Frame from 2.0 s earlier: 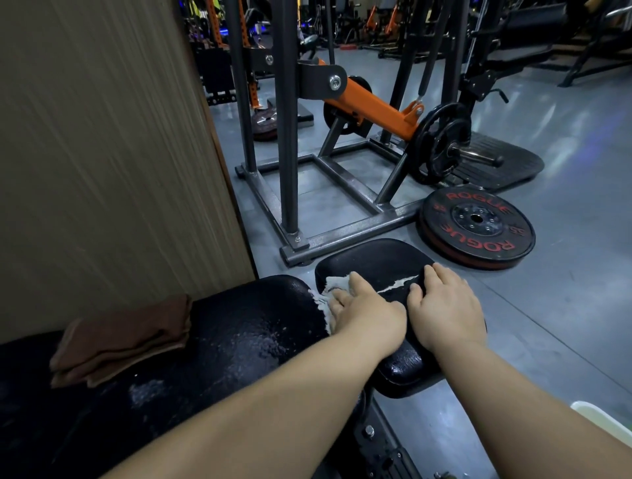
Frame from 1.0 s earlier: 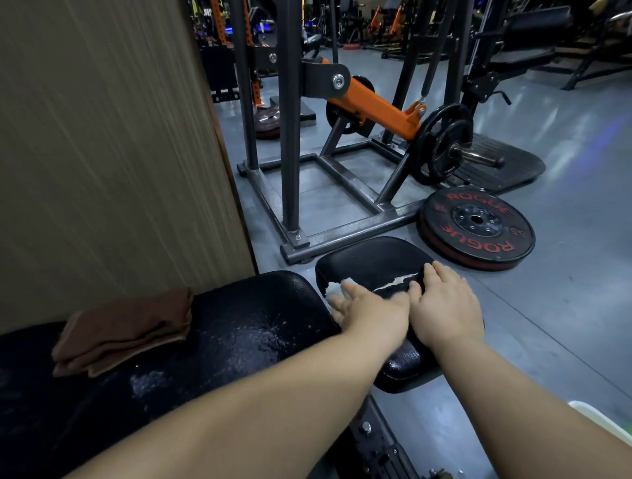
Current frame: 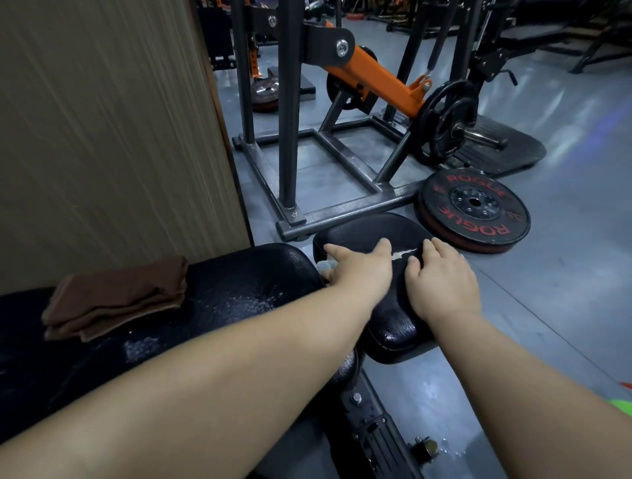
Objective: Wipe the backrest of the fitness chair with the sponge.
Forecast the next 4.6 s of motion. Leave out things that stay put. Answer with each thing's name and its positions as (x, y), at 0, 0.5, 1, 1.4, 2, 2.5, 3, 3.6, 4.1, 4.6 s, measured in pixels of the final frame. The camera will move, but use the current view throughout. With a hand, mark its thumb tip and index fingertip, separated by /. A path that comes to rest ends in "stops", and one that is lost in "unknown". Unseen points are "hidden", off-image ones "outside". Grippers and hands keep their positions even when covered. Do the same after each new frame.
light blue cleaning sponge cloth: (329, 268) (361, 291) (324, 264) (362, 290) (366, 295) (367, 320) (352, 322) (387, 350) (391, 346) (431, 340)
left hand: (384, 238)/(323, 245) (414, 281)/(350, 271) (376, 236)/(324, 248) (406, 275)/(347, 273) (409, 280)/(356, 272) (343, 238)/(362, 278) (386, 241)/(386, 234) (383, 267)/(383, 241) stops
right hand: (416, 256)/(429, 240) (417, 257)/(429, 241) (416, 257)/(427, 248) (416, 256)/(427, 243) (419, 254)/(427, 245) (365, 295)/(355, 292) (355, 329)/(359, 300) (381, 360)/(393, 306) (382, 356)/(398, 305) (400, 359)/(439, 292)

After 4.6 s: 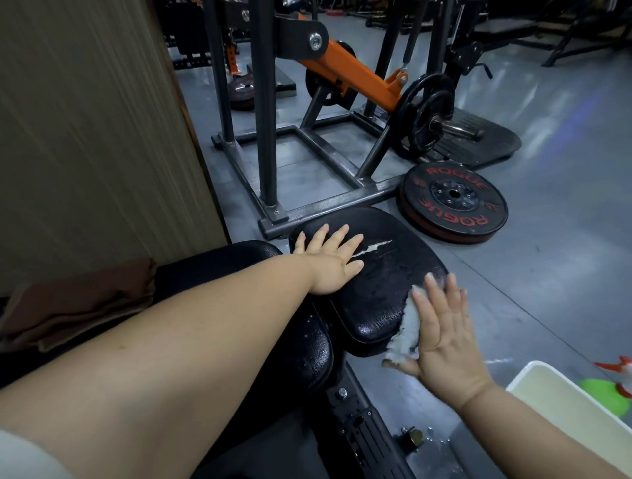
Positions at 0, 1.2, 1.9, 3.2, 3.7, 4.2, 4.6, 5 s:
light blue cleaning sponge cloth: (407, 330) (430, 302) (441, 288) (365, 281) (378, 265) (388, 240) (373, 268) (385, 232)
left hand: (359, 260)/(359, 234) (359, 260)/(359, 234) (359, 259)/(359, 233) (353, 260)/(354, 230) (345, 260)/(337, 227) stops
right hand: (377, 350)/(413, 281) (439, 294)/(448, 268) (452, 280)/(449, 257) (365, 276)/(377, 246) (354, 258)/(369, 222) (388, 237)/(398, 233) (343, 268)/(349, 245) (387, 234)/(392, 216)

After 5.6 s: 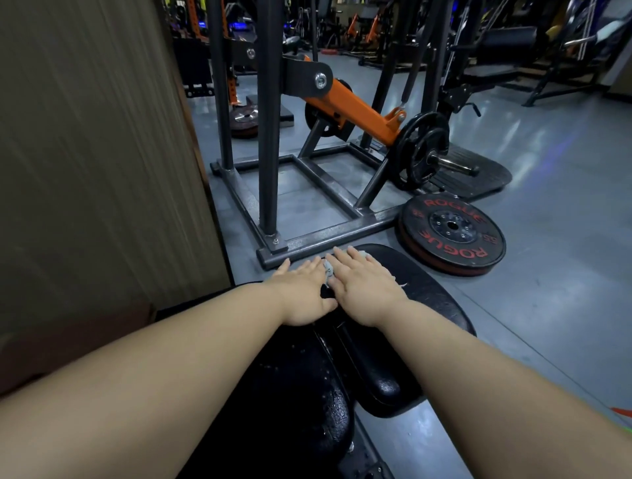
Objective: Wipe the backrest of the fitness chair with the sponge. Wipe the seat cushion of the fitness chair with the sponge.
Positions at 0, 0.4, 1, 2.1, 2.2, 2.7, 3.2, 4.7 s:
light blue cleaning sponge cloth: (338, 267) (375, 251) (393, 309) (355, 303) (358, 302) (445, 289) (435, 296) (297, 400)
folded brown towel: (71, 344) (71, 344) (71, 344) (79, 342) (93, 314) (371, 257) (376, 276) (372, 289)
left hand: (337, 296)/(325, 255) (335, 298)/(324, 258) (321, 311)/(312, 278) (91, 345)/(89, 334) (90, 320)/(96, 303) (339, 249)/(355, 240) (356, 316)/(371, 269) outside
right hand: (330, 274)/(328, 249) (373, 252)/(377, 236) (376, 316)/(385, 287) (364, 308)/(349, 306) (366, 307)/(354, 303) (451, 298)/(431, 298) (440, 298)/(426, 304) (282, 412)/(283, 367)

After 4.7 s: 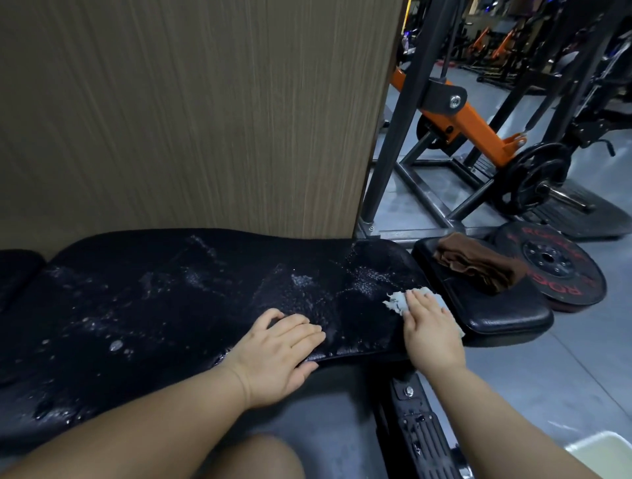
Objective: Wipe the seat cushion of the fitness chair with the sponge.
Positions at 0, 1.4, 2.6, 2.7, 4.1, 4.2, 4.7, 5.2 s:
light blue cleaning sponge cloth: (417, 306) (372, 305) (340, 304) (352, 305) (345, 283) (318, 288) (350, 268) (386, 255)
right hand: (409, 308)/(409, 287) (363, 314)/(367, 293) (333, 311)/(338, 291) (344, 309)/(350, 289) (335, 288)/(340, 267) (308, 295)/(309, 271) (339, 273)/(344, 255) (390, 260)/(396, 251)

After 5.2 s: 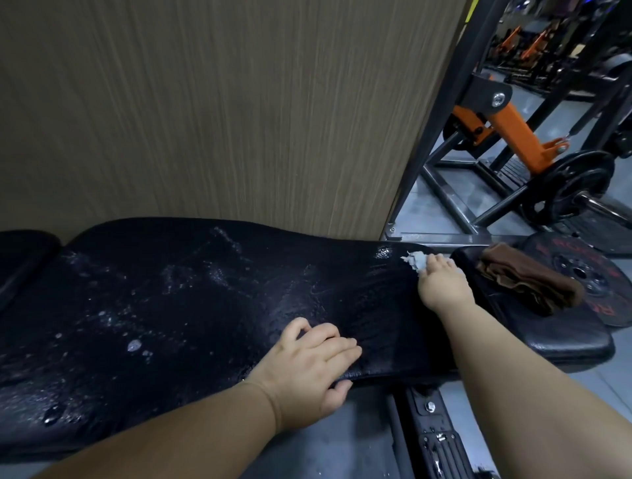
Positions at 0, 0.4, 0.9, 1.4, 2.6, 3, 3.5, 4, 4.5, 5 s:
light blue cleaning sponge cloth: (422, 263) (326, 264) (357, 250) (409, 246) (407, 301) (355, 312) (308, 331) (340, 325) (327, 328) (268, 368)
left hand: (348, 387)/(356, 355) (347, 386)/(355, 353) (346, 383)/(355, 351) (346, 382)/(356, 354) (314, 363)/(322, 326) (295, 360)/(299, 326) (259, 390)/(271, 330) (235, 380)/(255, 326) (232, 366)/(239, 328) (225, 378)/(237, 330)
right hand: (427, 269)/(433, 259) (324, 270)/(322, 248) (349, 255)/(353, 233) (409, 250)/(418, 239) (395, 307)/(404, 284) (347, 323)/(353, 292) (286, 353)/(303, 321) (317, 336)/(330, 303) (315, 335)/(322, 304) (254, 396)/(260, 354)

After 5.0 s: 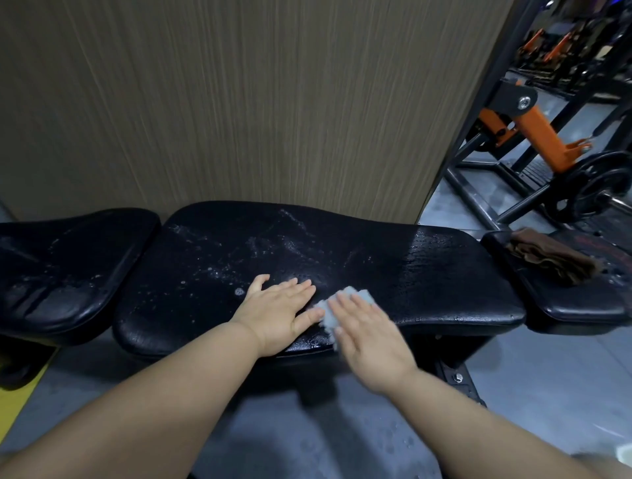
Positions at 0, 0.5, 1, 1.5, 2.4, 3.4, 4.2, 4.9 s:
light blue cleaning sponge cloth: (345, 310) (335, 304) (355, 263) (349, 254) (329, 279) (207, 308) (143, 309) (247, 304)
left hand: (323, 307)/(317, 283) (323, 304)/(317, 285) (318, 307)/(318, 279) (322, 306)/(316, 280) (344, 279)/(342, 255) (226, 307)/(233, 277) (157, 304)/(156, 277) (263, 302)/(264, 273)
right hand: (339, 326)/(334, 302) (330, 323)/(322, 289) (345, 269)/(346, 246) (337, 260)/(341, 240) (374, 264)/(371, 252) (287, 282)/(291, 259) (266, 296)/(263, 272) (290, 283)/(282, 260)

